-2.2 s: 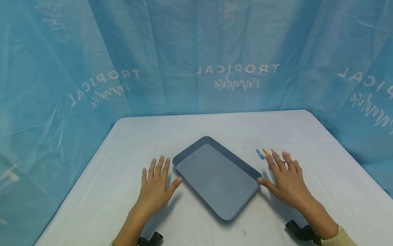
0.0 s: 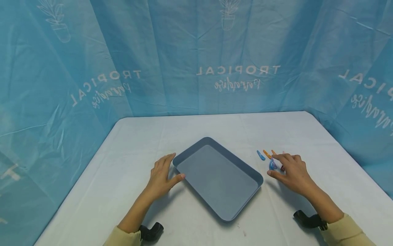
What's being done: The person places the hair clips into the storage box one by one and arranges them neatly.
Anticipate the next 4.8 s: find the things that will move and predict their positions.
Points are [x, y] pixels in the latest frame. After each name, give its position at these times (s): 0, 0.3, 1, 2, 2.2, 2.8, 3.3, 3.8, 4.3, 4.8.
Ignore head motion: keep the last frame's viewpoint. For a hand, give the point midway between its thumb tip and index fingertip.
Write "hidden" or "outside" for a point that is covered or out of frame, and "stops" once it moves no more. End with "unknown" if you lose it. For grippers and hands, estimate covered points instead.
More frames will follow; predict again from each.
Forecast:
blue hair clip: [271, 165] [271, 165] [271, 165] [271, 165] [271, 165] [271, 165] [271, 165] [270, 165] [269, 164] [260, 158]
right hand: [266, 164] [266, 164] [266, 162] [267, 163] [267, 164] [267, 164] [266, 164] [265, 164] [264, 163] [256, 158]

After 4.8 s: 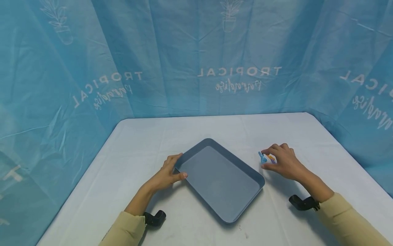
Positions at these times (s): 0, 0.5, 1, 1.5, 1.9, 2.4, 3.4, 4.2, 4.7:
blue hair clip: [262, 159] [249, 157] [232, 157] [221, 158] [210, 160] [202, 166] [193, 179] [192, 183] [192, 183]
right hand: [257, 159] [243, 157] [226, 157] [215, 158] [205, 160] [196, 165] [188, 178] [187, 182] [187, 182]

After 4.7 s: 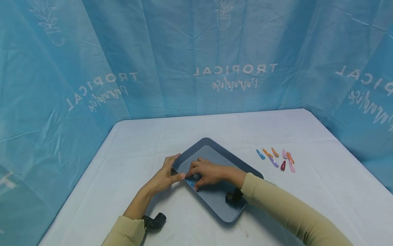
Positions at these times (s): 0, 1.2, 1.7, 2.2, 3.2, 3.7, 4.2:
right hand: [186, 183] [198, 164] [214, 149] [233, 141] [253, 147] [257, 152] [256, 153]

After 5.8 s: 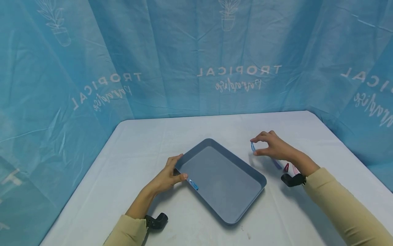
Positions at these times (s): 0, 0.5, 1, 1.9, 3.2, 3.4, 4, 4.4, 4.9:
blue hair clip: [253, 148] [240, 147] [227, 150] [206, 164] [196, 179] [197, 179] stops
right hand: [247, 147] [234, 147] [221, 151] [200, 164] [191, 179] stops

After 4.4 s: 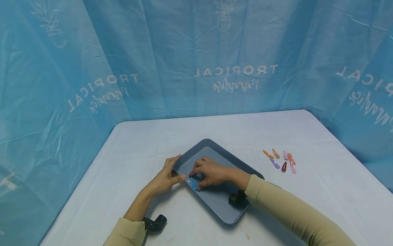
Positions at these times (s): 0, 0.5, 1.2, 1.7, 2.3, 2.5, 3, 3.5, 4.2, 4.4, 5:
right hand: [189, 182] [189, 181] [201, 163] [225, 153] [249, 154] [254, 155] [266, 160] [271, 163] [270, 163] [269, 162] [273, 160]

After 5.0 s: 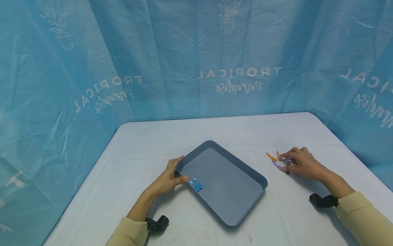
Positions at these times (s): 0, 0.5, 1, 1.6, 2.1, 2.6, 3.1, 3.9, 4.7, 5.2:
purple hair clip: [278, 165] [278, 165] [278, 166] [277, 165] [277, 164] [277, 163] [266, 156] [240, 153] [215, 158] [205, 167]
right hand: [276, 162] [277, 161] [273, 164] [272, 164] [272, 164] [272, 162] [260, 155] [235, 153] [208, 158] [200, 165]

